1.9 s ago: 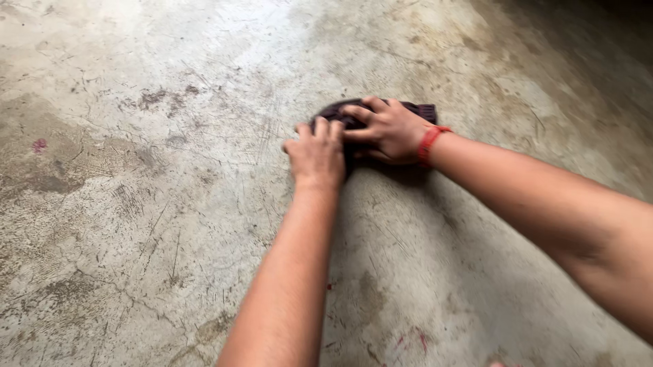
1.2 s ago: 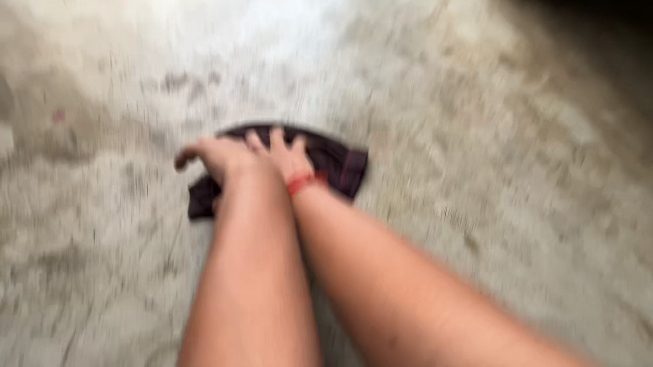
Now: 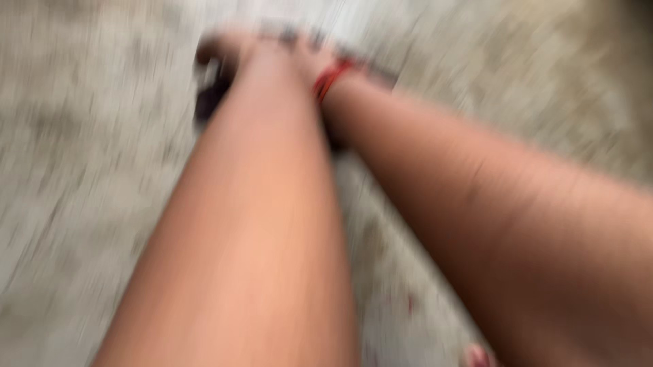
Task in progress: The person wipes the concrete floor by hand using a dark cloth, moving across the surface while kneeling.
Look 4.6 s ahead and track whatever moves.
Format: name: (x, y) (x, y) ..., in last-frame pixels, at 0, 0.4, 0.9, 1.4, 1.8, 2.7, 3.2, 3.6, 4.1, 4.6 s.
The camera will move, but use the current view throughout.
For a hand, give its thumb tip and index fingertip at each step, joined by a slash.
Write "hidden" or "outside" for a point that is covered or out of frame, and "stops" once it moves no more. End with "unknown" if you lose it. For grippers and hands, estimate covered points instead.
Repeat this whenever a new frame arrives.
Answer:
dark purple cloth: (291, 82) (304, 132) (320, 112) (384, 85) (261, 87) (171, 204) (173, 213) (182, 224) (150, 215) outside
left hand: (272, 104)/(259, 81) (280, 112)/(269, 100) (282, 123)/(277, 90) (184, 154)/(127, 89) (76, 156)/(33, 88) (137, 267)/(141, 173) (152, 272)/(140, 174) (166, 279)/(181, 199) (146, 251)/(158, 191) outside
right hand: (278, 88)/(293, 60) (280, 141)/(275, 95) (298, 129)/(283, 103) (361, 76)/(361, 46) (221, 87)/(210, 50) (135, 262)/(128, 231) (167, 262)/(137, 222) (195, 277)/(191, 217) (153, 261)/(147, 203) (69, 265)/(57, 209)

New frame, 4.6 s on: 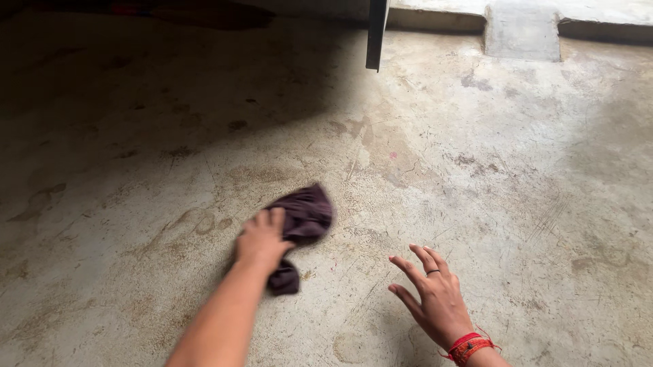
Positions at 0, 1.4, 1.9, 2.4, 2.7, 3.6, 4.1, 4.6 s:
dark purple cloth: (288, 229) (407, 305) (393, 196) (396, 167) (399, 194) (320, 280) (271, 284) (303, 283)
left hand: (295, 249)/(274, 210) (391, 323)/(395, 309) (385, 207)/(389, 195) (389, 180)/(395, 162) (392, 216)/(398, 194) (274, 327)/(291, 295) (219, 332)/(244, 298) (257, 328)/(277, 298)
right hand: (390, 288)/(391, 253) (414, 312)/(388, 271) (399, 207)/(382, 176) (395, 184)/(390, 152) (400, 214)/(393, 179) (293, 316)/(273, 268) (242, 318)/(241, 272) (287, 318)/(277, 273)

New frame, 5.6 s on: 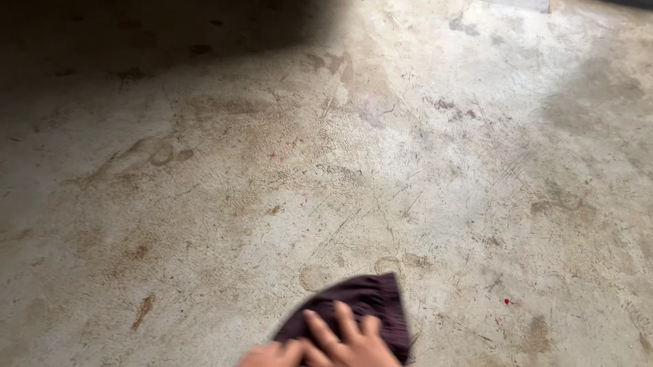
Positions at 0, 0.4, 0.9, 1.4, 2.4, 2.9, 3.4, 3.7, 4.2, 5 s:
dark purple cloth: (345, 324) (251, 254) (410, 181) (479, 267) outside outside outside outside outside outside
left hand: (302, 362)/(296, 347) (189, 287)/(213, 265) (381, 201)/(394, 179) (452, 260)/(457, 258) (489, 359)/(515, 355) outside outside/(419, 361) outside outside outside
right hand: (319, 360)/(307, 337) (235, 269)/(218, 234) (401, 197)/(395, 157) (461, 288)/(473, 240) outside/(531, 334) outside outside/(459, 348) outside outside outside

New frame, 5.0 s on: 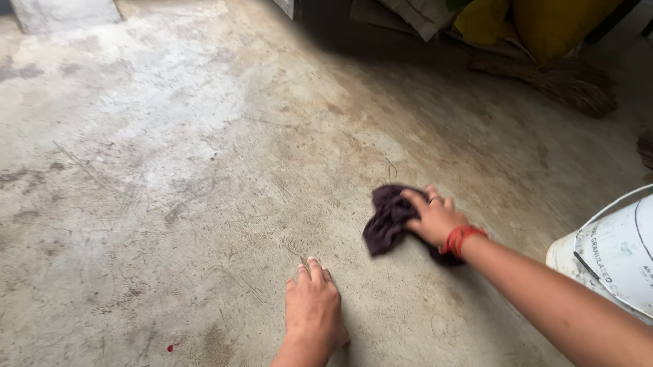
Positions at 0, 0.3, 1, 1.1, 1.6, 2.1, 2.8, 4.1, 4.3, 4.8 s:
dark purple cloth: (411, 223) (420, 224) (424, 259) (437, 236) (433, 224) (402, 305) outside (207, 331) (144, 320) outside
left hand: (337, 331)/(318, 264) (343, 336)/(316, 268) (340, 349)/(317, 264) (335, 347)/(317, 266) (327, 356)/(310, 275) outside/(268, 317) outside (181, 333)/(180, 313) (89, 334)/(95, 300) outside
right hand: (406, 227)/(406, 194) (405, 231)/(407, 196) (420, 270)/(414, 229) (426, 243)/(425, 208) (415, 228)/(429, 200) (387, 327)/(394, 273) outside (204, 361)/(188, 319) (121, 361)/(117, 301) outside

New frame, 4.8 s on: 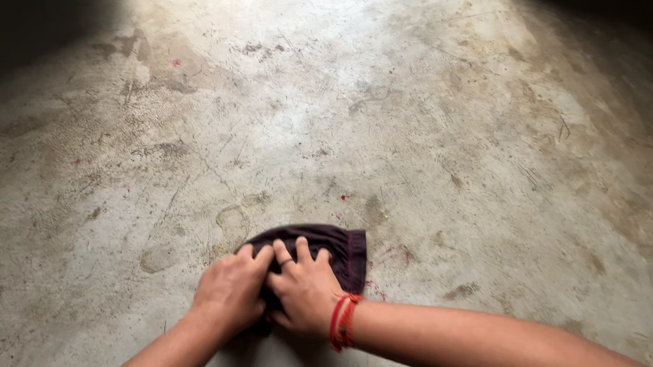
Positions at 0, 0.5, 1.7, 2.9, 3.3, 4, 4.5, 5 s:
dark purple cloth: (299, 267) (395, 348) (183, 304) (189, 362) outside (35, 281) (164, 213) (124, 264)
left hand: (259, 296)/(270, 254) (362, 366)/(360, 339) (136, 336)/(138, 299) outside/(146, 359) outside/(41, 338) outside/(10, 241) (127, 238)/(141, 186) (61, 297)/(76, 254)
right hand: (278, 318)/(276, 271) outside (156, 342)/(144, 311) outside/(164, 350) outside/(42, 346) outside (143, 230)/(143, 193) (102, 294)/(100, 255)

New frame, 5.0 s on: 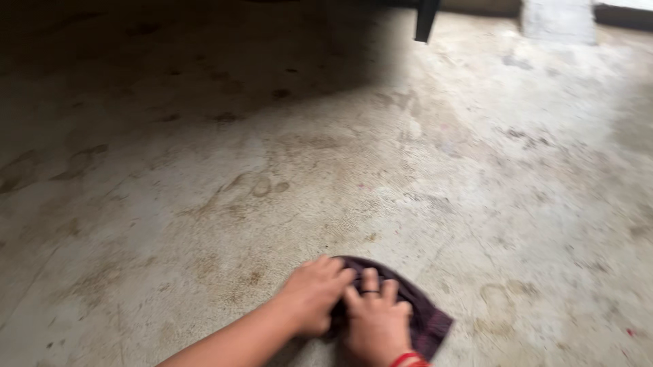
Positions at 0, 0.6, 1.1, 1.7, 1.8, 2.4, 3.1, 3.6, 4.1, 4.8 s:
dark purple cloth: (375, 308) (328, 262) (538, 227) (435, 182) (392, 187) (549, 196) (399, 244) (314, 322) (294, 358) (201, 364)
left hand: (325, 318)/(345, 282) (291, 267)/(309, 225) (394, 244)/(404, 220) (368, 255)/(371, 234) (364, 262)/(366, 234) (360, 278)/(350, 213) (344, 280)/(353, 217) (258, 353)/(262, 318) outside/(239, 352) outside/(152, 365)
right hand: (345, 327)/(347, 285) (311, 276)/(311, 238) (530, 226)/(549, 205) (398, 185)/(428, 154) (362, 196)/(384, 161) (532, 189)/(550, 174) (374, 258)/(379, 222) (288, 357)/(268, 328) outside/(239, 361) outside

